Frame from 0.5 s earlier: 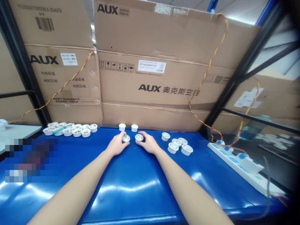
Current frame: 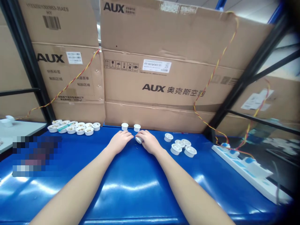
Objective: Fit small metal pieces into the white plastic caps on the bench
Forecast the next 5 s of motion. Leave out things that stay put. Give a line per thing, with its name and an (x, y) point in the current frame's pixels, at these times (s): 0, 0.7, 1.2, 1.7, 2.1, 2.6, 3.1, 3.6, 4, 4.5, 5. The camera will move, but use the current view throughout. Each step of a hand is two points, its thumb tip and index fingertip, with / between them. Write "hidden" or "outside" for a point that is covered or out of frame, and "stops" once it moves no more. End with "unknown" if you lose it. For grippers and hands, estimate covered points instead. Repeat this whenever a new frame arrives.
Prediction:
white plastic cap: (128, 137) (126, 135) (115, 130) (119, 127) (124, 128) stops
white plastic cap: (139, 139) (145, 136) (147, 134) (145, 128) stops
white plastic cap: (125, 127) (125, 127) (125, 127) (125, 127) (131, 127) stops
white plastic cap: (168, 137) (168, 137) (168, 137) (168, 137) (168, 137) (163, 137) (157, 136) stops
white plastic cap: (176, 149) (176, 149) (176, 149) (176, 149) (176, 149) hidden hidden hidden hidden hidden (165, 149)
left hand: (128, 139)/(133, 138) (125, 139)/(127, 130) (117, 131)/(114, 128) (115, 130)/(116, 123) (124, 135)/(123, 127) stops
right hand: (143, 140)/(135, 137) (143, 138)/(145, 132) (148, 136)/(149, 134) (141, 138)/(141, 134) (145, 136)/(145, 135) (159, 138)/(164, 132) (151, 138)/(154, 132) (150, 139)/(152, 132) (150, 139)/(152, 132) (150, 139)/(152, 132) (153, 140)/(156, 132)

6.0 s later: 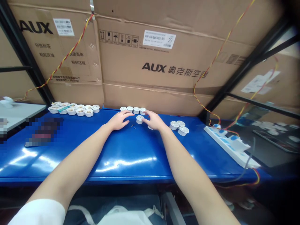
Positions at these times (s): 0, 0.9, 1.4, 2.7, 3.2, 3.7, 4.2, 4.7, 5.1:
white plastic cap: (140, 119) (140, 119) (128, 117) (129, 120) (121, 114) stops
white plastic cap: (150, 128) (149, 121) (143, 120) (139, 121) (146, 116) stops
white plastic cap: (174, 125) (174, 125) (174, 125) (174, 125) (174, 125) (174, 125) (172, 126) (161, 124) (151, 122)
white plastic cap: (180, 124) (180, 124) (180, 124) (180, 124) (180, 124) (180, 124) (172, 127) (164, 129) (157, 131)
left hand: (129, 121)/(134, 115) (128, 123)/(138, 117) (129, 120)/(128, 116) (127, 119)/(133, 120) (120, 116)/(120, 111) (123, 119)/(123, 117) (129, 125)/(137, 123) (133, 128)/(141, 132) (133, 127)/(140, 131)
right hand: (142, 119)/(143, 112) (146, 126)/(146, 119) (140, 125)/(141, 117) (142, 122)/(135, 119) (145, 119)/(149, 122) (142, 121)/(142, 120) (165, 118)/(172, 117) (151, 122)/(153, 116) (150, 128)/(152, 120)

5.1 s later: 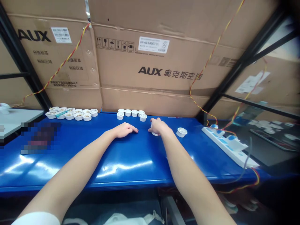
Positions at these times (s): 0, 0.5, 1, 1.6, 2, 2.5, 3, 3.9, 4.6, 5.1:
white plastic cap: (149, 125) (136, 123) (130, 122) (128, 121) (128, 123) (126, 120) (126, 119) (126, 119) (126, 118) (127, 116)
white plastic cap: (155, 133) (147, 128) (138, 124) (137, 124) (136, 124) (137, 123) (137, 121) (132, 120) (134, 121) (135, 117)
left hand: (132, 130)/(139, 134) (131, 123)/(136, 120) (130, 125)/(130, 118) (127, 121)/(132, 119) (128, 123)/(132, 124) (128, 124)/(126, 118) (125, 122)/(123, 123) (126, 122)/(125, 124) (126, 122)/(127, 122) (128, 124)/(130, 124)
right hand: (149, 131)/(150, 122) (140, 128)/(134, 118) (136, 128)/(137, 120) (140, 125)/(134, 121) (139, 124)/(133, 122) (137, 127)/(139, 122) (140, 120)/(139, 116) (130, 122)/(130, 116) (136, 122)/(135, 124) (154, 115)/(158, 114)

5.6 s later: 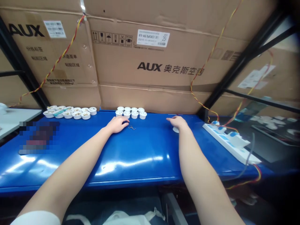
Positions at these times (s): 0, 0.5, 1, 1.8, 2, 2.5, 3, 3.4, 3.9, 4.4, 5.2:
white plastic cap: (176, 129) (156, 122) (142, 116) (135, 121) (136, 117) (128, 114) (125, 117) (125, 118) (130, 118) stops
small metal piece: hidden hidden hidden hidden hidden hidden hidden (134, 127) (136, 117) (135, 117) hidden
left hand: (129, 123)/(130, 123) (129, 124)/(130, 123) (129, 124)/(130, 123) (128, 124)/(130, 122) (128, 123)/(132, 116) (128, 120)/(129, 110) (126, 123)/(127, 115) (127, 123)/(127, 116) (130, 123)/(131, 114) (131, 124)/(134, 116) (133, 123)/(134, 114)
right hand: (166, 119)/(170, 120) (155, 126)/(154, 119) (142, 121)/(140, 111) (137, 123)/(134, 117) (135, 122)/(137, 116) (135, 121)/(134, 119) (137, 129)/(135, 129) (136, 128)/(135, 129) (137, 118)/(137, 121) (136, 118)/(136, 119) (129, 124)/(132, 115)

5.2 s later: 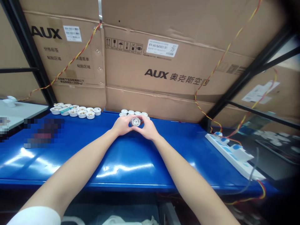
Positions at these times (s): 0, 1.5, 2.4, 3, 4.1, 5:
white plastic cap: (122, 115) (122, 117) (122, 117) (123, 117) (134, 123) (135, 122)
white plastic cap: (136, 122) (167, 128) stops
small metal piece: hidden hidden (135, 130) (136, 129) (137, 121) (137, 121)
left hand: (136, 127)/(137, 118) (124, 120)/(122, 114) (124, 120)/(123, 115) (124, 120)/(123, 115) (132, 126)/(137, 120) (135, 126)/(139, 119)
right hand: (133, 127)/(135, 118) (133, 130)/(135, 131) (136, 129)/(135, 130) (137, 128)/(136, 129) (138, 122)/(137, 124) (137, 121)/(138, 124)

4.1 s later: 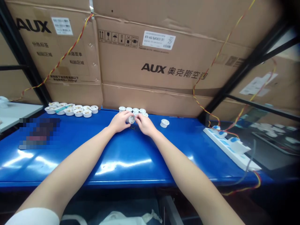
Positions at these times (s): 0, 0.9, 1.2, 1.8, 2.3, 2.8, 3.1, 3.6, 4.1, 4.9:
white plastic cap: (132, 119) (132, 119) (132, 119) (134, 118) (146, 119) (162, 122) stops
small metal piece: hidden hidden hidden hidden hidden hidden hidden (134, 127) (140, 125) (135, 120)
left hand: (130, 123)/(135, 117) (133, 123)/(136, 116) (133, 123)/(136, 116) (134, 122)/(135, 115) (135, 126)/(137, 116) (129, 121)/(131, 113) (127, 121)/(127, 115) (126, 120)/(125, 117) (126, 119)/(128, 112) (135, 121)/(134, 122)
right hand: (136, 119)/(135, 121) (135, 118)/(136, 120) (135, 117)/(136, 121) (139, 112)/(138, 117) (141, 121)/(145, 117) (159, 123)/(164, 121) (146, 119)/(147, 115) (136, 127)/(134, 128) (140, 124)/(140, 126) (135, 120)/(135, 123)

